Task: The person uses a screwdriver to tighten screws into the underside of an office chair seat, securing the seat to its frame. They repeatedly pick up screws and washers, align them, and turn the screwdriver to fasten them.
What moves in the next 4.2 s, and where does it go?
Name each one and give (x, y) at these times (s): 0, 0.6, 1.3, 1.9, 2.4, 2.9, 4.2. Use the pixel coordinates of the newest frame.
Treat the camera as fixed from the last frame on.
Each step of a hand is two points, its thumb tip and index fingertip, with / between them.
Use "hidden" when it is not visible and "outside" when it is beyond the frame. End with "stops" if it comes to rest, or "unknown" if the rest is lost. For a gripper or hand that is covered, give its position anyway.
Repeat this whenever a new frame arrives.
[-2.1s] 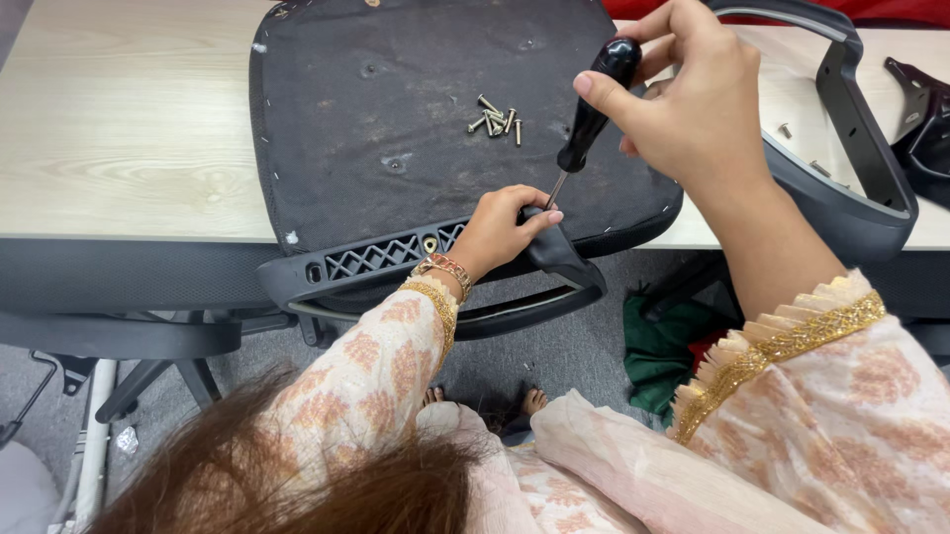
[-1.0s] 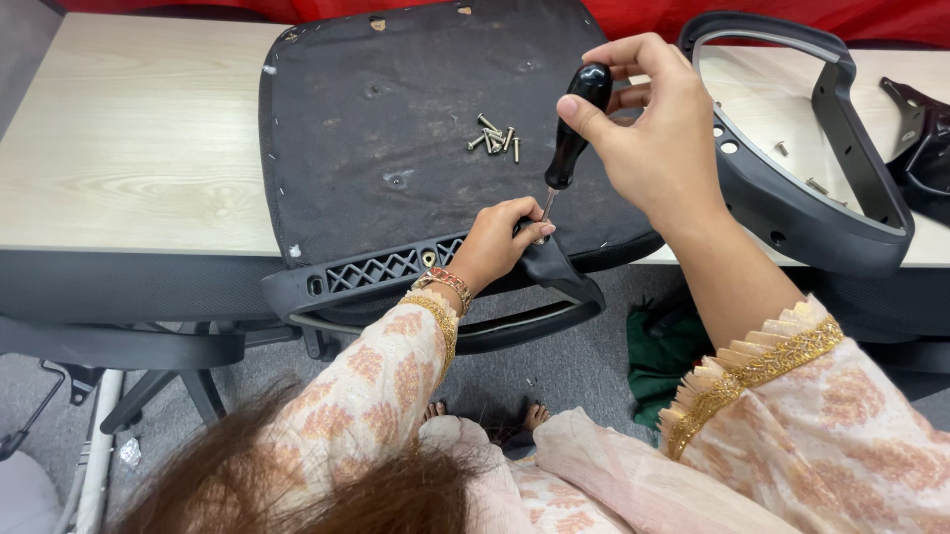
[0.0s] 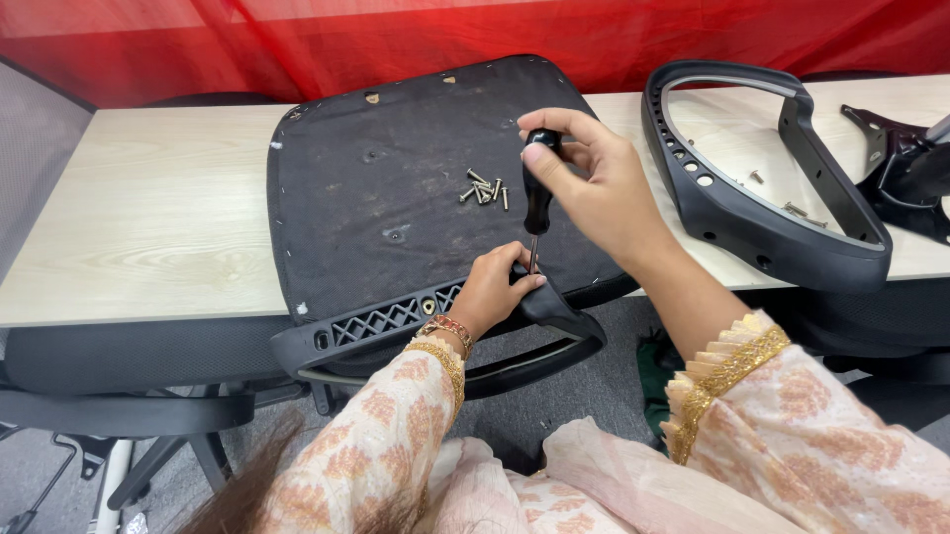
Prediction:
black-handled screwdriver: (539, 193) (541, 193) (547, 192) (549, 203) (547, 195) (562, 194) (552, 194)
right hand: (526, 154)/(519, 125) (530, 159)/(531, 126) (522, 155)/(530, 128) (540, 156)/(534, 134) (550, 150)/(534, 126) (553, 137)/(548, 129) (548, 152)/(551, 129)

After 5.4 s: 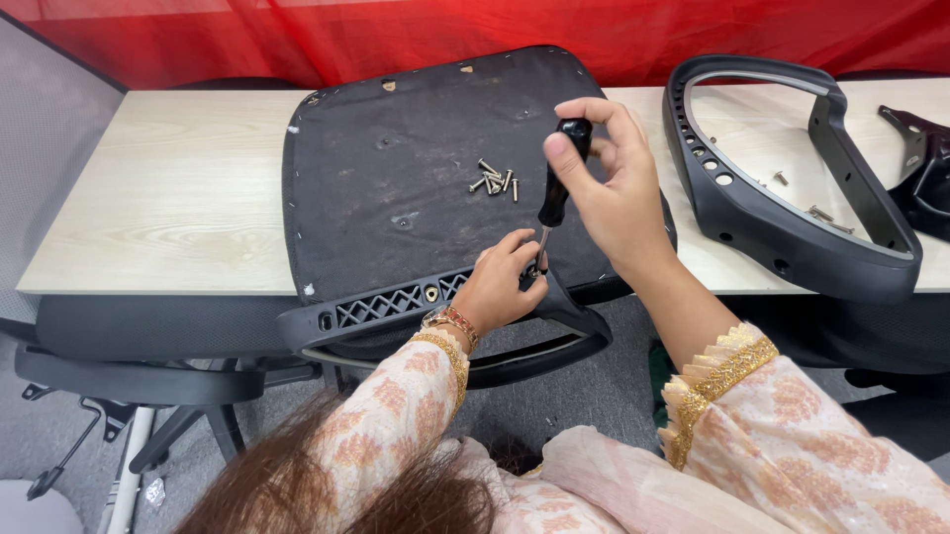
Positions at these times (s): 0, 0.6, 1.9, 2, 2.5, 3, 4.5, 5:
black-handled screwdriver: (558, 185) (547, 187) (564, 181) (566, 180) (636, 153) (663, 239) (575, 292) (560, 273)
silver screw: (537, 273) (538, 272) (546, 263) (547, 262) (541, 270) hidden (550, 256) (511, 222)
left hand: (542, 279)/(539, 266) (544, 281)/(542, 256) (555, 270)/(547, 261) (557, 267)/(548, 259) (557, 282)/(548, 274) (563, 282)/(561, 262) (551, 259)/(543, 253) (516, 232)/(505, 233)
right hand: (549, 143)/(557, 110) (541, 145)/(534, 111) (572, 137)/(568, 105) (545, 153)/(567, 109) (656, 120)/(683, 87) (663, 184)/(675, 164) (541, 310)/(560, 266) (537, 288)/(551, 278)

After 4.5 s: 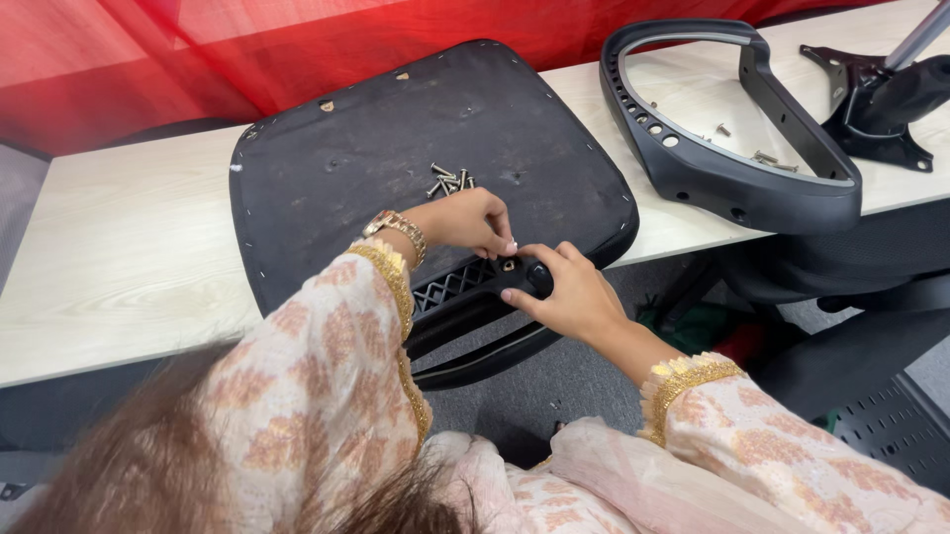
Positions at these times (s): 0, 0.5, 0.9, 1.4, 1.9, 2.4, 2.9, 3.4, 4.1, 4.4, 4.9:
black-handled screwdriver: (540, 277) (523, 261) (573, 238) (553, 236) (550, 274) (547, 271) (548, 275) (549, 277) (547, 273) (550, 275) (599, 261)
black plastic armrest: (430, 335) (420, 342) (415, 336) (415, 336) (417, 325) (415, 329) (416, 327) stops
silver screw: (511, 246) (466, 219) (468, 222) (484, 241) (486, 256) (486, 257) (489, 259) (488, 259) (486, 253) (489, 254) (553, 216)
metal washer: (508, 266) (502, 266) (502, 210) (495, 166) stops
left hand: (512, 249)/(503, 245) (473, 228)/(462, 231) (475, 229)/(464, 233) (490, 242)/(478, 237) (409, 205)/(419, 212) (377, 356)/(348, 295) (369, 344)/(348, 296) (370, 346)/(354, 296) (302, 379)/(284, 318) (376, 365)/(348, 295) (428, 329)/(390, 272)
right hand: (510, 301)/(522, 255) (504, 280)/(515, 267) (519, 210)/(525, 196) (486, 238)/(490, 230) (495, 250)/(491, 253) (490, 250)/(492, 256) (490, 253)/(496, 257) (491, 253)/(496, 257) (492, 250)/(496, 256) (493, 249)/(497, 254) (562, 204)/(560, 212)

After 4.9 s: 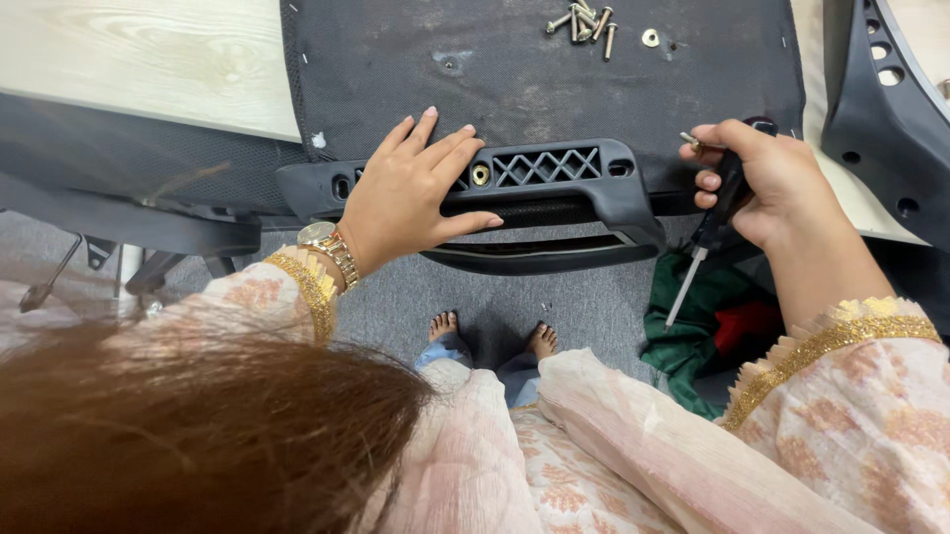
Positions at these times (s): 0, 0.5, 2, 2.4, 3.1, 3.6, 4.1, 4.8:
black-handled screwdriver: (718, 215) (654, 187) (553, 177) (563, 46) (505, 82) (451, 84) (476, 97) (455, 121)
black plastic armrest: (481, 209) (471, 212) (469, 216) (463, 221) (462, 222) (470, 222) (485, 233) (478, 233)
silver screw: (690, 139) (587, 135) (466, 179) (459, 182) (463, 188) (434, 195) (458, 203) (454, 210)
left hand: (494, 225)/(472, 141) (481, 211)/(463, 148) (476, 209)/(458, 148) (459, 194)/(453, 170) (460, 190)/(458, 177) (452, 184)/(460, 161) (467, 193)/(477, 178) (456, 173)/(458, 135)
right hand: (710, 128)/(700, 138) (606, 122)/(602, 126) (489, 126)/(502, 117) outside (515, 39)/outside (427, 62)/outside (465, 44)/outside (457, 90)/(439, 22)

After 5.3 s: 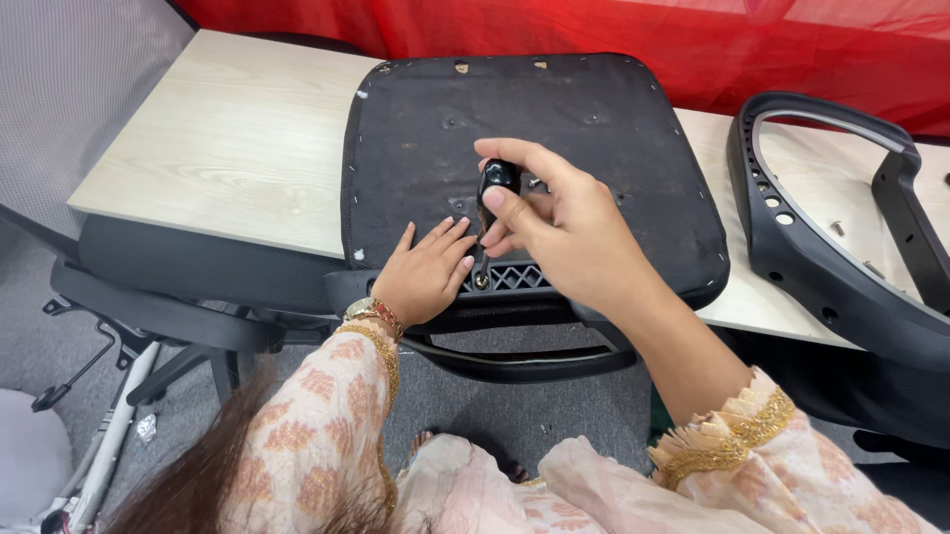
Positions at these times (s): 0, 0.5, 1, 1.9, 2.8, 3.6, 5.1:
black-handled screwdriver: (491, 215) (498, 207) (487, 195) (469, 203) (491, 200) (478, 203) (480, 210)
silver screw: (481, 280) (473, 267) (468, 266) (468, 270) (478, 270) stops
right hand: (487, 197)/(481, 156) (481, 182)/(512, 159) (475, 167)/(511, 144) (457, 193)/(449, 155) (492, 177)/(501, 143) (472, 181)/(490, 106) (483, 203)/(453, 151)

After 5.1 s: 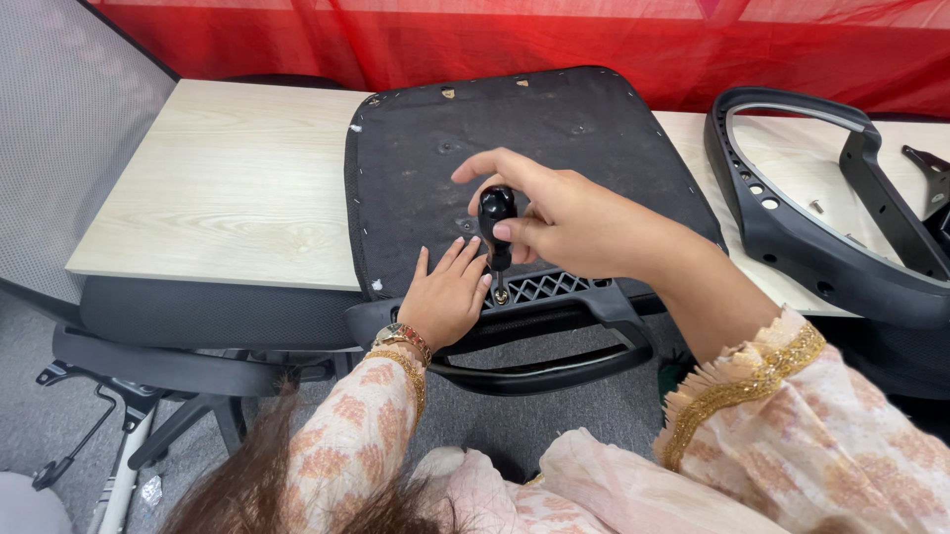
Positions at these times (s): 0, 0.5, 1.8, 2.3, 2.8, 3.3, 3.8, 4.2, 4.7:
black-handled screwdriver: (499, 237) (504, 219) (516, 216) (521, 215) (513, 212) (507, 220) (516, 218) (511, 217) (506, 223)
right hand: (501, 231)/(468, 184) (490, 200)/(501, 134) (512, 196)/(498, 144) (515, 194)/(511, 124) (499, 195)/(500, 138) (503, 207)/(483, 153) (504, 200)/(484, 149) (501, 199)/(491, 157) (501, 209)/(471, 161)

